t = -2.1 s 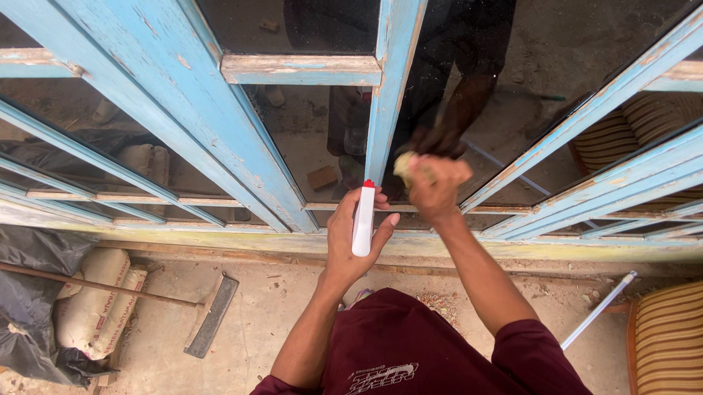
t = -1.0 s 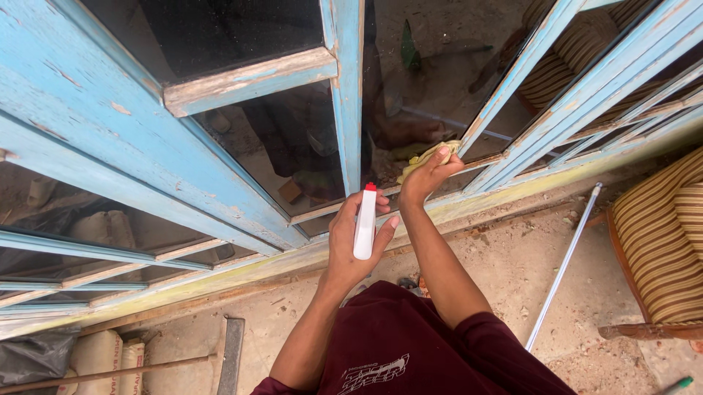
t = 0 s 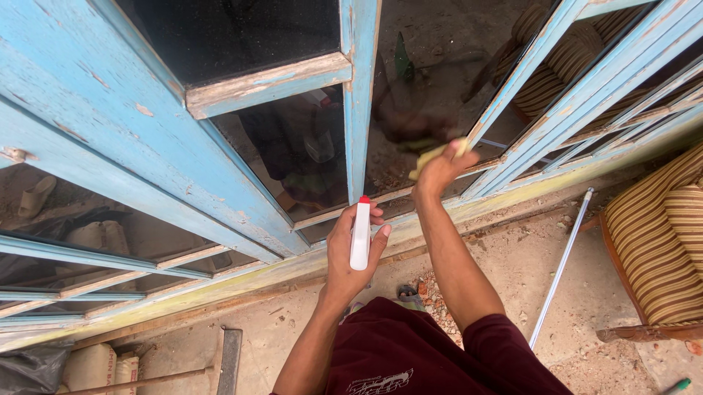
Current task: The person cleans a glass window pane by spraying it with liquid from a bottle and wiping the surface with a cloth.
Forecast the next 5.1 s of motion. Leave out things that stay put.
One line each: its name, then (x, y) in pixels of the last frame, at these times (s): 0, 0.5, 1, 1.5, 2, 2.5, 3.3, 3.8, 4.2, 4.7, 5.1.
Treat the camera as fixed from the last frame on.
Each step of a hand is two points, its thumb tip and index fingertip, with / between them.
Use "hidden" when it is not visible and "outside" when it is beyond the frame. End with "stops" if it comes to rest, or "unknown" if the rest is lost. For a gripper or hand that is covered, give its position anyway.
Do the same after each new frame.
spray bottle with white head and red nozzle: (360, 238) (367, 232) (368, 235) (348, 248) (345, 245) (376, 231) (448, 180) (447, 188) (463, 198) (470, 201) (507, 178)
crumpled yellow cloth: (438, 157) (457, 102) (472, 86) (420, 92) (409, 87) (444, 99) (468, 85) (431, 111) (419, 166) (447, 144) (464, 138)
left hand: (389, 228)/(375, 204) (396, 224)/(382, 201) (396, 228)/(383, 202) (377, 238)/(362, 215) (373, 236)/(359, 211) (406, 224)/(392, 198) (478, 163)/(456, 144) (468, 167)/(443, 152) (484, 175)/(458, 162) (490, 178)/(464, 166) (531, 161)/(509, 145)
right hand: (456, 143)/(458, 147) (453, 104)/(473, 86) (455, 91)/(475, 75) (403, 97)/(415, 79) (397, 90)/(405, 70) (451, 94)/(469, 74) (460, 88)/(464, 82) (429, 114)/(426, 107) (412, 172)/(409, 164) (440, 147)/(437, 143) (452, 158)/(460, 134)

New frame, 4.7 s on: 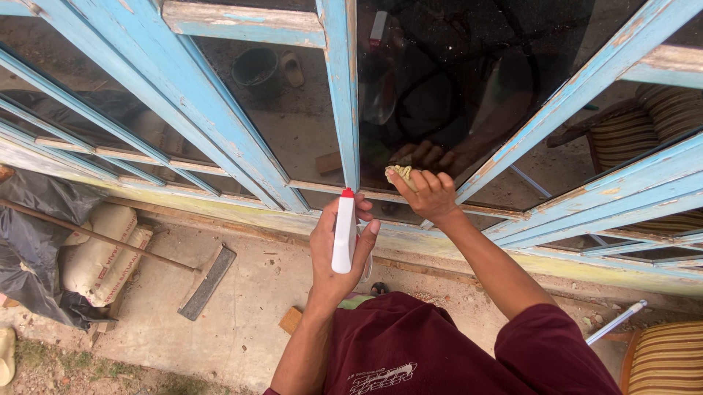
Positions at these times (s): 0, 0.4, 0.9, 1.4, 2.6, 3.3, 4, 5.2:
spray bottle with white head and red nozzle: (345, 236) (395, 233) (411, 209) (366, 214) (360, 215) (381, 218) (370, 225) (286, 190)
crumpled yellow cloth: (401, 177) (421, 178) (492, 125) (403, 137) (436, 183) (520, 124) (493, 117) (339, 126)
left hand: (378, 225)/(360, 200) (431, 229)/(414, 201) (455, 217)/(428, 179) (407, 206)/(381, 175) (395, 209)/(373, 179) (415, 209)/(397, 181) (405, 217)/(384, 188) (318, 186)/(308, 155)
right hand: (396, 177)/(387, 170) (401, 193)/(417, 172) (475, 136)/(491, 123) (393, 142)/(398, 135) (437, 177)/(434, 171) (510, 132)/(540, 115) (470, 119)/(490, 108) (341, 122)/(330, 114)

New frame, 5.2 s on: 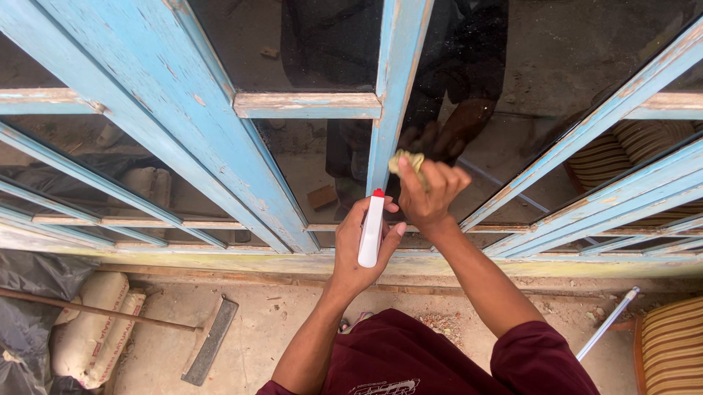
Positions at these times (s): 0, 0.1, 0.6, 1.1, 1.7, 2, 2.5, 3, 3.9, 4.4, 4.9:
spray bottle with white head and red nozzle: (371, 233) (363, 230) (343, 237) (358, 242) (419, 231) (434, 228) (466, 219) (505, 233) (486, 229) (506, 237) (539, 243)
crumpled yellow cloth: (408, 166) (398, 172) (497, 155) (487, 166) (476, 155) (518, 178) (475, 189) (490, 197) (469, 144) (464, 145) (534, 165)
left hand: (403, 225)/(388, 197) (395, 227)/(382, 199) (374, 241)/(366, 208) (388, 250)/(382, 216) (449, 230)/(437, 202) (468, 224)/(449, 198) (514, 228)/(472, 187) (502, 237)/(477, 191) (470, 151)/(477, 137) (457, 149)/(467, 144) (527, 168)/(545, 155)
right hand: (405, 162)/(402, 156) (405, 168)/(401, 163) (494, 155)/(522, 144) (481, 168)/(502, 156) (461, 163)/(472, 159) (512, 180)/(525, 172) (469, 234)/(480, 191) (493, 223)/(496, 195) (476, 211)/(472, 198) (499, 219)/(498, 202) (531, 226)/(531, 210)

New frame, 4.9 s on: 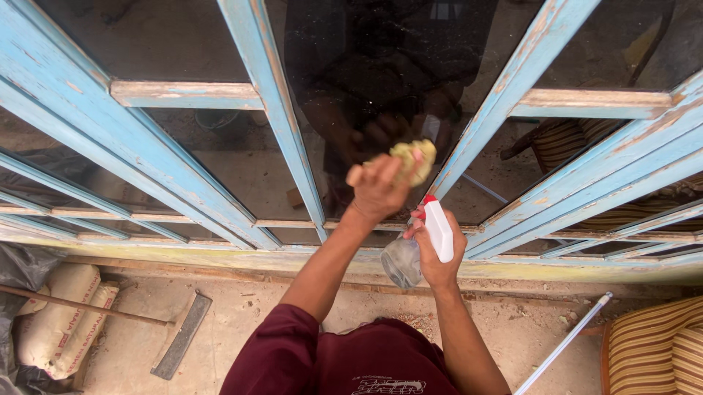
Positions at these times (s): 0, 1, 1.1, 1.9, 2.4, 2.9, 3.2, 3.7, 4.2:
spray bottle with white head and red nozzle: (425, 240) (467, 254) (464, 257) (412, 264) (364, 249) (332, 237) (310, 235) (300, 218) (309, 212)
crumpled yellow cloth: (413, 161) (325, 164) (347, 171) (328, 174) (345, 203) (341, 207) (369, 212) (374, 133) (383, 148)
left hand: (411, 164)/(419, 151) (349, 161)/(342, 158) (358, 169)/(354, 166) (334, 171)/(332, 174) (348, 226)/(348, 202) (334, 258)/(322, 204) (328, 236)/(323, 206) (333, 227)/(319, 194) (339, 217)/(322, 197)
right hand: (417, 223)/(420, 207) (458, 238)/(459, 221) (453, 240)/(453, 225) (397, 252)/(396, 235) (347, 244)/(351, 220) (309, 247)/(337, 195) (395, 212)/(394, 184) (363, 146)/(390, 115) (380, 151)/(393, 140)

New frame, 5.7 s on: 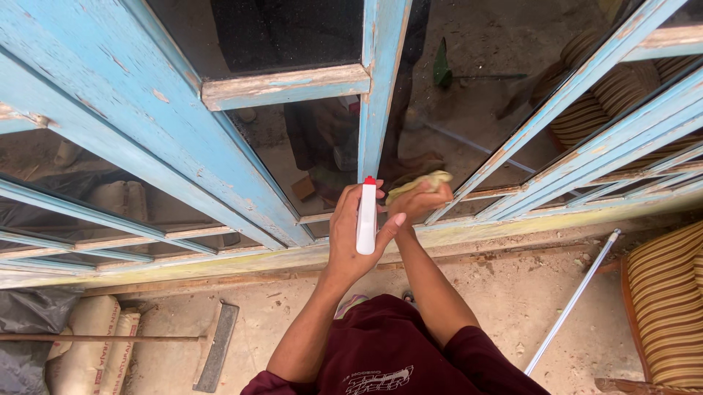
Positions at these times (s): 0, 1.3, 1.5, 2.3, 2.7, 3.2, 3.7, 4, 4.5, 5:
spray bottle with white head and red nozzle: (367, 221) (347, 237) (344, 238) (316, 246) (330, 251) (337, 259) (390, 244) (432, 233) (488, 213) (487, 201)
crumpled yellow cloth: (422, 184) (472, 129) (423, 139) (404, 110) (398, 141) (402, 169) (401, 185) (414, 199) (480, 167) (459, 169)
left hand: (405, 216)/(378, 184) (381, 238)/(366, 204) (379, 239)/(364, 204) (348, 246)/(333, 216) (361, 252)/(346, 223) (371, 253)/(352, 228) (423, 231)/(398, 210) (465, 218)/(441, 200) (520, 207)/(499, 189) (525, 207)/(503, 175)
right hand: (431, 177)/(438, 178) (471, 133)/(490, 127) (414, 147)/(428, 138) (405, 119)/(401, 110) (389, 145)/(391, 145) (398, 170)/(398, 172) (402, 193)/(395, 189) (420, 203)/(415, 201) (474, 173)/(481, 166) (459, 169)/(463, 168)

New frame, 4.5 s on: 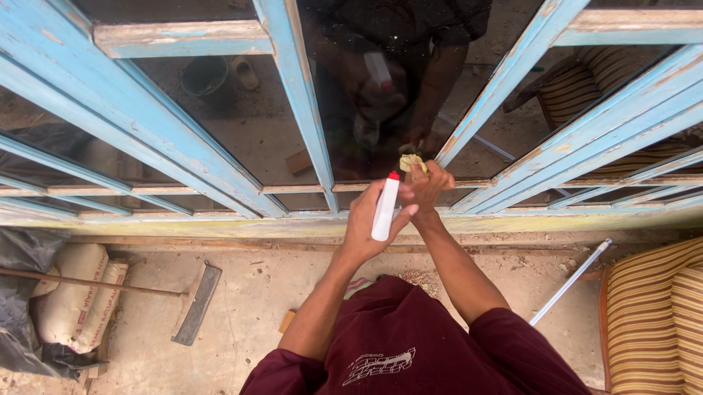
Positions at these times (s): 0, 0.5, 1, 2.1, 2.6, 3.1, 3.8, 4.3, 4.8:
spray bottle with white head and red nozzle: (384, 211) (376, 198) (316, 197) (322, 202) (323, 217) (260, 224) (199, 234) (185, 238) (193, 237)
crumpled yellow cloth: (413, 165) (391, 164) (368, 154) (414, 164) (405, 187) (339, 196) (322, 198) (307, 190) (320, 152)
left hand: (417, 209)/(400, 187) (413, 209)/(395, 173) (354, 187)/(334, 159) (359, 194)/(340, 165) (360, 211)/(343, 181) (297, 220)/(283, 188) (232, 231)/(224, 199) (216, 235)/(206, 205) (225, 237)/(219, 207)
right hand: (407, 170)/(414, 164) (392, 164)/(393, 164) (364, 153)/(361, 151) (408, 161)/(415, 158) (399, 185)/(406, 187) (349, 196)/(355, 195) (318, 193)/(322, 195) (303, 186)/(308, 186) (326, 153)/(343, 148)

